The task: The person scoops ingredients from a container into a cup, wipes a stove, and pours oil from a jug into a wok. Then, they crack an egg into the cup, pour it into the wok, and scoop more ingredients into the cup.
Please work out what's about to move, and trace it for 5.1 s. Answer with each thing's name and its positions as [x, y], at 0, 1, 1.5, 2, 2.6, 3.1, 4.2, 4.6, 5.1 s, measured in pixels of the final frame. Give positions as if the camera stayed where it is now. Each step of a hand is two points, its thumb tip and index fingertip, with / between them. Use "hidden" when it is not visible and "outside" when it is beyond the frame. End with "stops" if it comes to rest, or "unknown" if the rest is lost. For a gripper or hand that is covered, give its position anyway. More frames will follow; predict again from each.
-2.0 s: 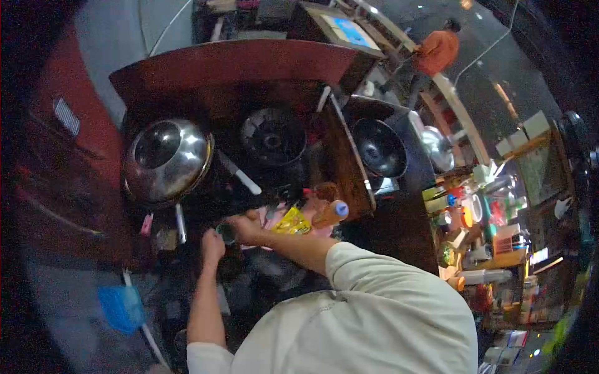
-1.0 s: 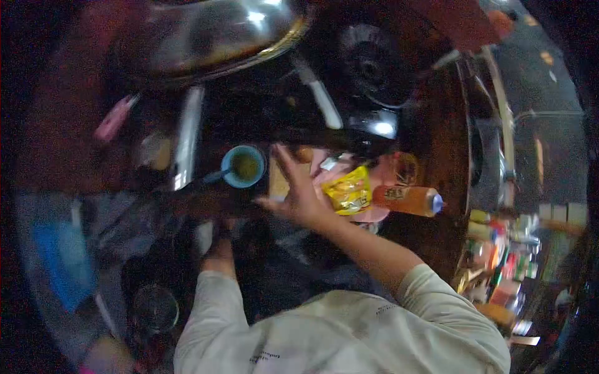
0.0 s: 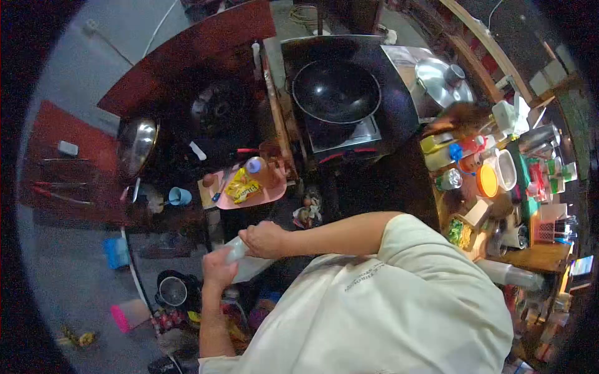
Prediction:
translucent plastic oil jug: [245, 261] [380, 208] [374, 214] [340, 238] [331, 244] [331, 244] [334, 241] stops
left hand: [233, 262]/[231, 249] [383, 192]/[374, 169] [371, 203]/[364, 185] [338, 230]/[330, 211] [325, 240]/[314, 221] [326, 241]/[316, 223] [331, 238]/[322, 221] stops
right hand: [248, 254]/[250, 236] [392, 182]/[395, 166] [388, 193]/[387, 172] [357, 215]/[347, 198] [342, 222]/[332, 201] [346, 223]/[342, 211] [352, 221]/[333, 212] [356, 220]/[337, 209] [353, 225]/[334, 211]

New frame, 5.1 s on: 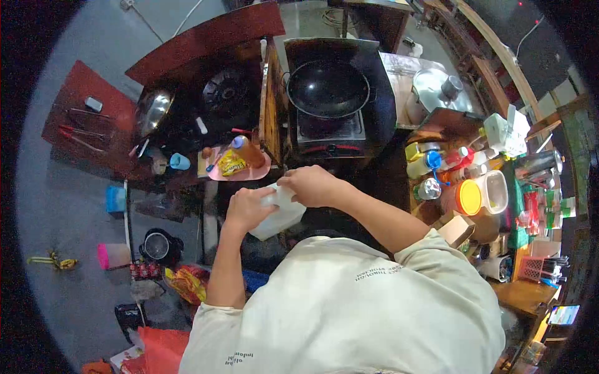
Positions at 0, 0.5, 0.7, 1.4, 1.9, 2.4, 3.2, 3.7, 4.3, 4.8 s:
translucent plastic oil jug: [278, 212] [277, 216] [278, 217] [310, 174] [310, 158] [303, 148] [295, 141] [300, 138] [300, 136] [289, 133]
small white jug cap: hidden hidden hidden [380, 167] [398, 187] [398, 193] [397, 203] [397, 203] [400, 208] [398, 214]
left hand: [277, 210]/[273, 192] [276, 213]/[272, 193] [279, 213]/[274, 191] [309, 146]/[308, 133] [317, 119]/[316, 115] [314, 107]/[311, 106] [308, 100]/[302, 96] [313, 98]/[310, 98] [314, 100]/[304, 96] [305, 99]/[300, 99]
right hand: [296, 202]/[282, 185] [295, 202]/[282, 187] [298, 202]/[284, 187] [372, 177]/[379, 155] [392, 194]/[399, 178] [391, 198]/[397, 185] [391, 207]/[397, 196] [391, 208]/[397, 197] [394, 212]/[399, 202] [392, 217]/[397, 208]

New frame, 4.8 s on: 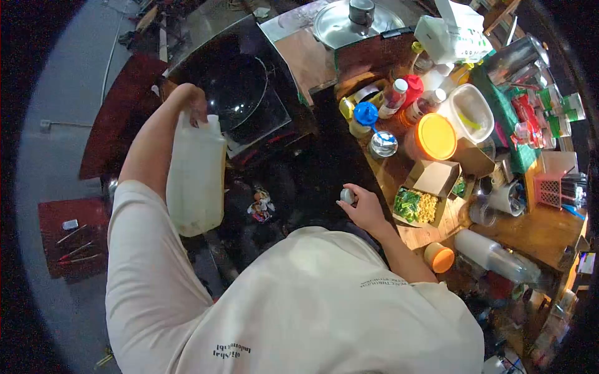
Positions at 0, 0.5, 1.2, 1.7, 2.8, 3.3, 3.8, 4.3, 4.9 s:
light blue plastic cup: [156, 224] [156, 224] [156, 224] [156, 224] [156, 224] [156, 224] [155, 223] [149, 240] [172, 190]
translucent plastic oil jug: [197, 175] [143, 173] [140, 316] [183, 298] [231, 241] [236, 236] [168, 258] hidden hidden
small white jug cap: [347, 196] [290, 115] hidden hidden hidden hidden hidden hidden hidden
left hand: [203, 125]/[202, 125] [128, 111]/[131, 102] [142, 294]/[120, 275] [183, 293]/[163, 281] [232, 242]/[226, 240] [230, 241]/[227, 241] [145, 233]/[143, 232] [147, 250]/[149, 247] [170, 192]/[170, 188]
right hand: [340, 203]/[346, 188] [283, 131]/[287, 111] [137, 270]/[132, 268] [183, 274]/[179, 281] [218, 240]/[226, 241] [208, 254]/[210, 249] [159, 232]/[152, 215] [154, 249]/[147, 234] [174, 200]/[171, 183]

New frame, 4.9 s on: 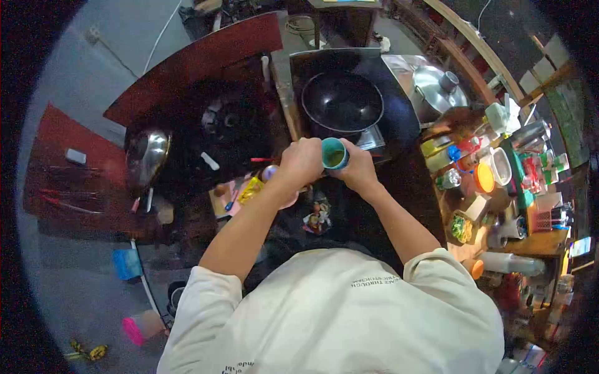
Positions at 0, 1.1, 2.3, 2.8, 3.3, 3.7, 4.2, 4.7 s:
light blue plastic cup: [333, 154] [395, 128] [384, 106] [370, 91] [368, 89] [358, 80] [336, 120] [320, 158]
small metal spoon: hidden hidden hidden hidden hidden [343, 83] [328, 118] [316, 155]
domed steel wok lid: [148, 158] [148, 158] [148, 158] [148, 158] [148, 158] [148, 158] [154, 153] [167, 110]
left hand: [317, 157]/[314, 154] [375, 133]/[372, 129] [368, 110]/[363, 112] [355, 94]/[352, 97] [354, 100]/[350, 102] [341, 60]/[322, 60] [135, 143]/[131, 144] [156, 100]/[155, 93]
right hand: [328, 166]/[334, 148] [395, 133]/[398, 122] [384, 113]/[385, 103] [373, 98]/[372, 87] [370, 96]/[367, 82] [356, 92]/[356, 76] [325, 137]/[331, 115] [305, 172]/[321, 149]

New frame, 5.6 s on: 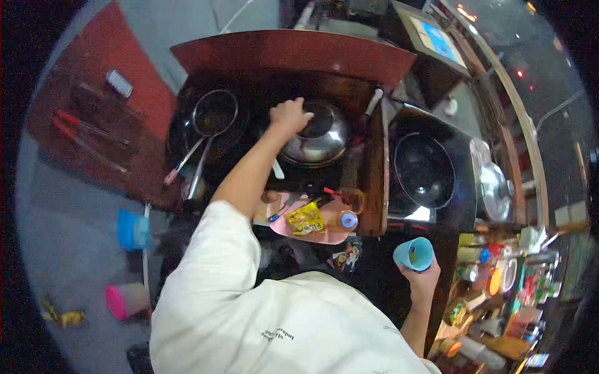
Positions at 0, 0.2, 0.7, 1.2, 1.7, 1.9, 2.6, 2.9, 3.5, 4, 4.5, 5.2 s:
light blue plastic cup: [416, 254] [409, 240] [378, 225] [376, 232] [377, 243] [375, 248] [370, 255] [365, 252] [343, 248] [348, 244] [413, 244] [450, 186]
small metal spoon: [412, 250] [404, 237] [373, 221] hidden hidden hidden hidden hidden hidden hidden [397, 232] [447, 182]
metal spatula with pink handle: [190, 155] [191, 149] [163, 129] [156, 122] [172, 134] [185, 143] [181, 138] [160, 124] [186, 146] [192, 151] stops
left hand: [306, 113]/[294, 101] [181, 146]/[168, 150] [151, 145]/[147, 146] [141, 150]/[137, 155] [158, 158]/[155, 156] [172, 160]/[169, 163] [168, 158]/[167, 162] [142, 164]/[141, 153] [174, 172]/[175, 160] [174, 188]/[152, 171] [394, 235]/[392, 223] [439, 180]/[441, 175]
right hand: [400, 264]/[416, 247] [394, 251]/[408, 231] [365, 241]/[377, 217] [362, 250]/[374, 222] [361, 260]/[375, 232] [359, 265]/[373, 237] [354, 272]/[369, 242] [349, 269]/[362, 240] [322, 260]/[340, 234] [331, 255]/[348, 231] [401, 253]/[417, 238] [449, 193]/[455, 183]

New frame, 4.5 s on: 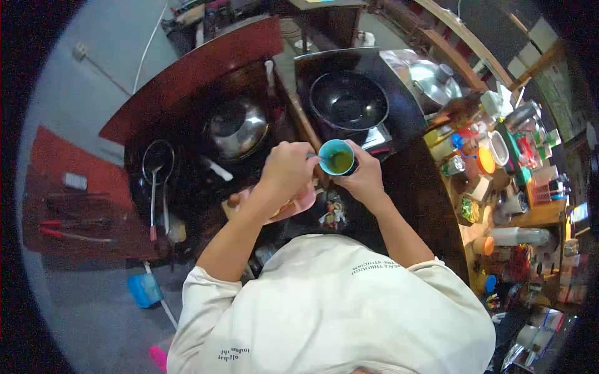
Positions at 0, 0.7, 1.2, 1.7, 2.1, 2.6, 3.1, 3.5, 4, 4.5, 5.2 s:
light blue plastic cup: [337, 158] [373, 98] [364, 90] [362, 89] [361, 91] [361, 78] stops
small metal spoon: [319, 157] [368, 95] [361, 93] [355, 91] [350, 90] [355, 86] [350, 93] [350, 93] [354, 95] [348, 96] [348, 91]
left hand: [316, 161]/[310, 153] [359, 98]/[358, 94] [352, 103]/[350, 100] [349, 93]/[348, 93] [343, 93]/[342, 93] [352, 89]/[353, 88] [343, 98]/[342, 99] [346, 101]/[345, 102] [351, 102]/[346, 104] [344, 106]/[339, 107] [345, 102]/[340, 101]
right hand: [332, 172]/[337, 150] [377, 103]/[376, 92] [368, 93]/[369, 87] [368, 93]/[367, 87] [365, 89]/[362, 85] [368, 76]/[358, 69] [364, 75]/[359, 73] [366, 78]/[356, 72] stops

